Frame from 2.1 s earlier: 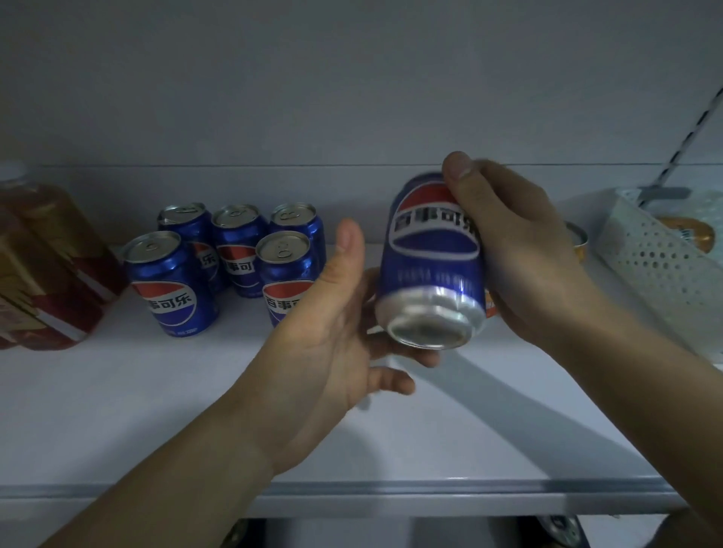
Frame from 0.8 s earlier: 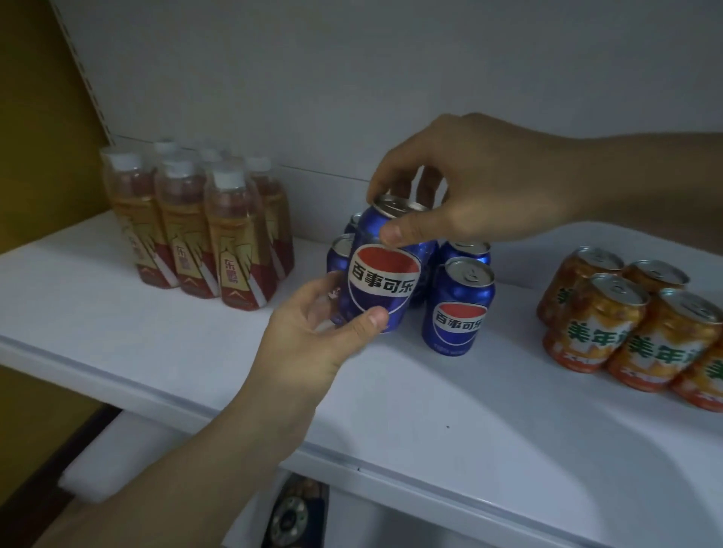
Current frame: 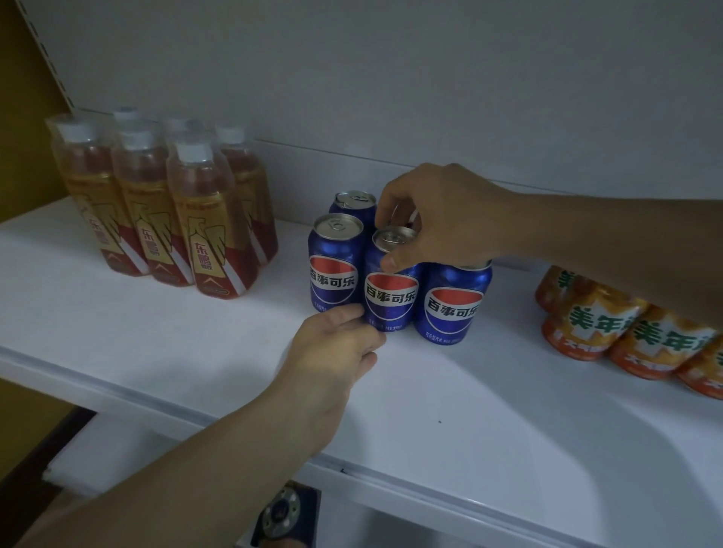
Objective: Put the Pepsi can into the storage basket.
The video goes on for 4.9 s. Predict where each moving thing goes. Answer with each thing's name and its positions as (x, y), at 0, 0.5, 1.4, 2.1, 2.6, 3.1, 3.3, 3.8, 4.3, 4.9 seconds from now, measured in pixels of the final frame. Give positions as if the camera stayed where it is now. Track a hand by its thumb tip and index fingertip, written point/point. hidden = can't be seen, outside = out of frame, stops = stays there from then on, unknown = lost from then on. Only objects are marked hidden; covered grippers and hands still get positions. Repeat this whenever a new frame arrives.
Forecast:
blue Pepsi can: (418, 240) (418, 240) (418, 240) (403, 223) (461, 97) (636, 250) (660, 266) (677, 291) (703, 300) (706, 296)
left hand: (382, 340)/(379, 312) (382, 338)/(385, 312) (383, 335)/(381, 306) (381, 332)/(379, 308) (380, 286)/(410, 303) (547, 238)/(616, 263) (602, 257)/(613, 259) (633, 284)/(662, 295) (677, 301)/(673, 315) (668, 296)/(666, 315)
right hand: (379, 266)/(379, 225) (375, 263)/(388, 230) (428, 228)/(418, 200) (389, 214)/(377, 201) (511, 14)/outside outside/(663, 122) outside/(695, 168) outside/(663, 209) outside/(656, 212) outside/(680, 206)

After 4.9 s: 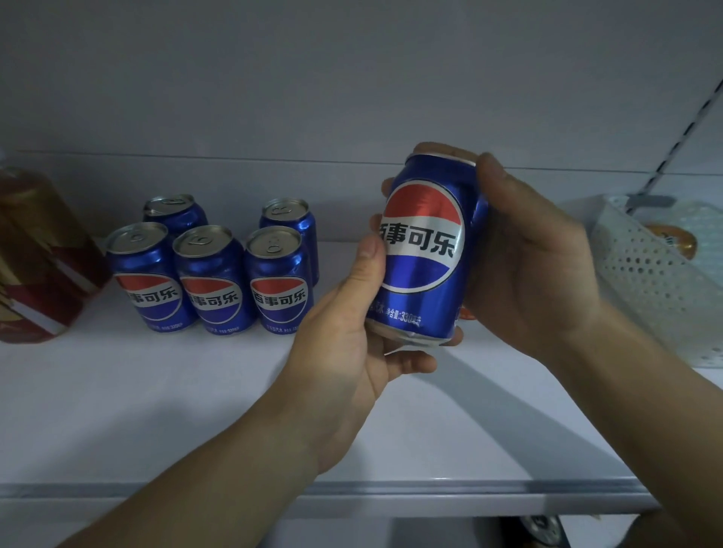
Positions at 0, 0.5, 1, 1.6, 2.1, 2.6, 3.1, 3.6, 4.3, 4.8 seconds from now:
blue Pepsi can: (426, 246) (420, 254) (424, 259) (426, 263) (435, 264) (435, 251) (442, 252) (426, 254) (426, 263) (454, 255)
left hand: (381, 253)/(425, 266) (380, 246)/(424, 258) (386, 247)/(418, 245) (383, 238)/(421, 245) (400, 248)/(431, 250) (392, 256)/(424, 250) (396, 249)/(435, 257) (377, 242)/(432, 241) (385, 248)/(432, 258) (376, 243)/(437, 258)
right hand: (466, 177)/(412, 167) (464, 172)/(419, 165) (454, 182)/(423, 165) (451, 200)/(421, 170) (457, 189)/(432, 166) (467, 177)/(444, 162) (471, 177)/(435, 164) (462, 182)/(426, 150) (456, 185)/(414, 179) (481, 160)/(419, 214)

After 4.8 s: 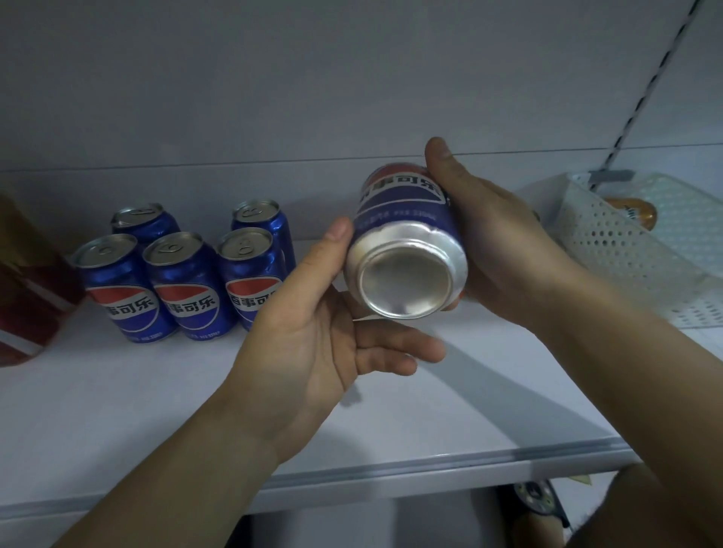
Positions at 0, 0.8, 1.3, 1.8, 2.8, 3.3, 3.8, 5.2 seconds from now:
blue Pepsi can: (406, 240) (329, 194) (138, 153) (146, 168) (678, 220) (672, 237) (670, 218) (670, 218)
blue Pepsi can: (124, 289) (124, 289) (124, 289) (124, 289) (124, 289) (124, 289) (124, 289) (284, 175)
left hand: (335, 235)/(398, 245) (388, 279)/(313, 152) (264, 243)/(183, 134) (243, 245)/(148, 142) (672, 222)/(632, 203) (655, 227)/(632, 211) (429, 242)/(437, 226) (214, 164)/(274, 167)
right hand: (433, 147)/(381, 204) (362, 190)/(373, 93) (144, 215)/outside (169, 280)/(133, 87) (665, 260)/(637, 204) (651, 239)/(626, 194) (416, 135)/(402, 120) (264, 43)/(228, 4)

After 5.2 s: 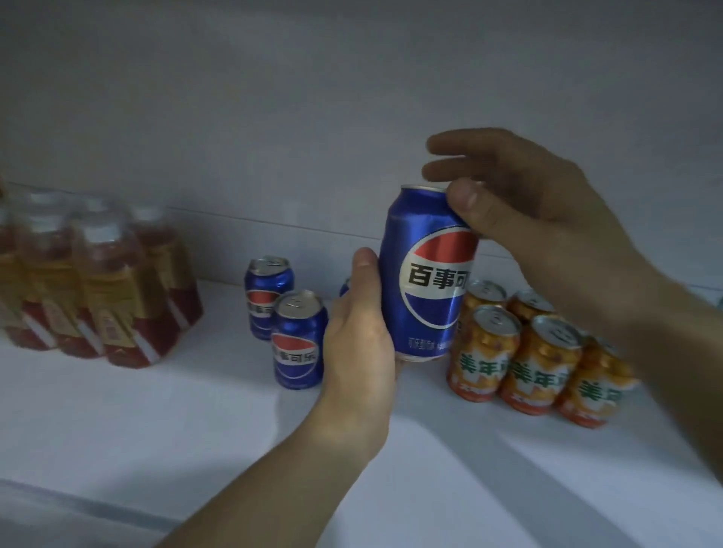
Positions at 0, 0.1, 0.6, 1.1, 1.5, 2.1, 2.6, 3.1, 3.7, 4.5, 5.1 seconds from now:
blue Pepsi can: (427, 273) (461, 277) (484, 312) (504, 334) (502, 335) (490, 333) (480, 339) (487, 345) (481, 348) (490, 340) (497, 345)
left hand: (384, 261)/(418, 265) (433, 270)/(447, 273) (447, 309)/(480, 305) (478, 330)/(494, 332) (472, 330)/(498, 341) (466, 330)/(483, 333) (450, 331)/(493, 341) (454, 333)/(505, 331) (452, 334)/(496, 330) (471, 339)/(486, 330) (470, 345)/(505, 336)
right hand: (462, 190)/(432, 155) (494, 217)/(467, 177) (512, 251)/(482, 244) (528, 264)/(495, 256) (534, 272)/(495, 248) (529, 277)/(498, 241) (522, 288)/(498, 242) (522, 289)/(498, 250) (521, 286)/(494, 252) (531, 283)/(497, 253) (532, 287)/(503, 252)

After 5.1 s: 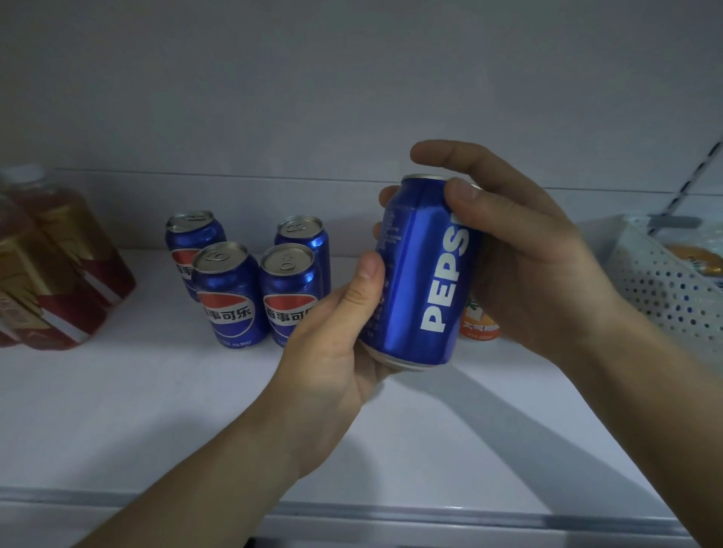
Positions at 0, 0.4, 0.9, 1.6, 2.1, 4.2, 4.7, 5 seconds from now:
blue Pepsi can: (421, 271) (420, 266) (420, 277) (423, 272) (439, 264) (134, 236) (106, 279) (144, 290)
left hand: (382, 273)/(427, 259) (379, 264)/(428, 250) (382, 266)/(431, 251) (370, 256)/(426, 260) (387, 271)/(437, 268) (164, 309)/(136, 222) (146, 321)/(111, 267) (179, 327)/(147, 282)
right hand: (445, 198)/(416, 164) (442, 195)/(416, 166) (438, 192)/(416, 178) (445, 189)/(413, 179) (461, 154)/(417, 184) unknown

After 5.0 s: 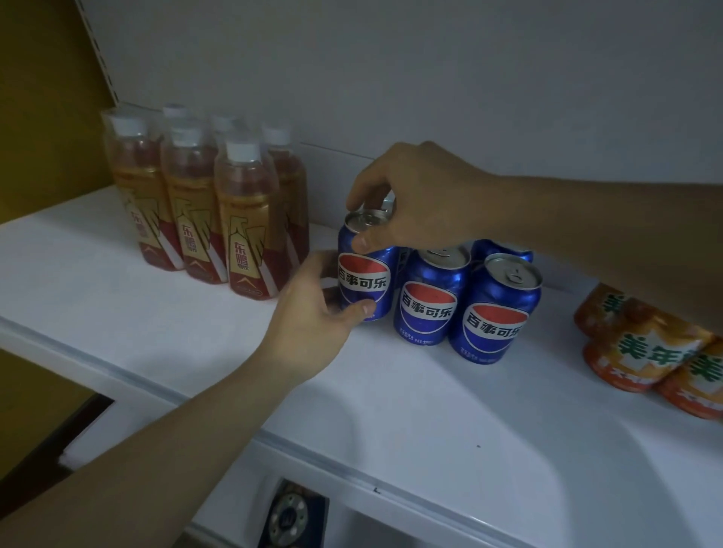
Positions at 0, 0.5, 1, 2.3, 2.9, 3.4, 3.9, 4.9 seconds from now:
blue Pepsi can: (366, 267) (372, 274) (374, 273) (384, 274) stops
blue Pepsi can: (403, 236) (398, 229) (393, 223) (659, 314) (708, 350) (720, 350) outside outside
left hand: (372, 308)/(354, 258) (377, 314)/(359, 265) (383, 315)/(360, 262) (671, 260)/(687, 277) (712, 322)/(717, 336) outside outside outside
right hand: (355, 242)/(351, 204) (362, 251)/(357, 214) (377, 201)/(372, 191) outside/(721, 210) outside outside outside outside

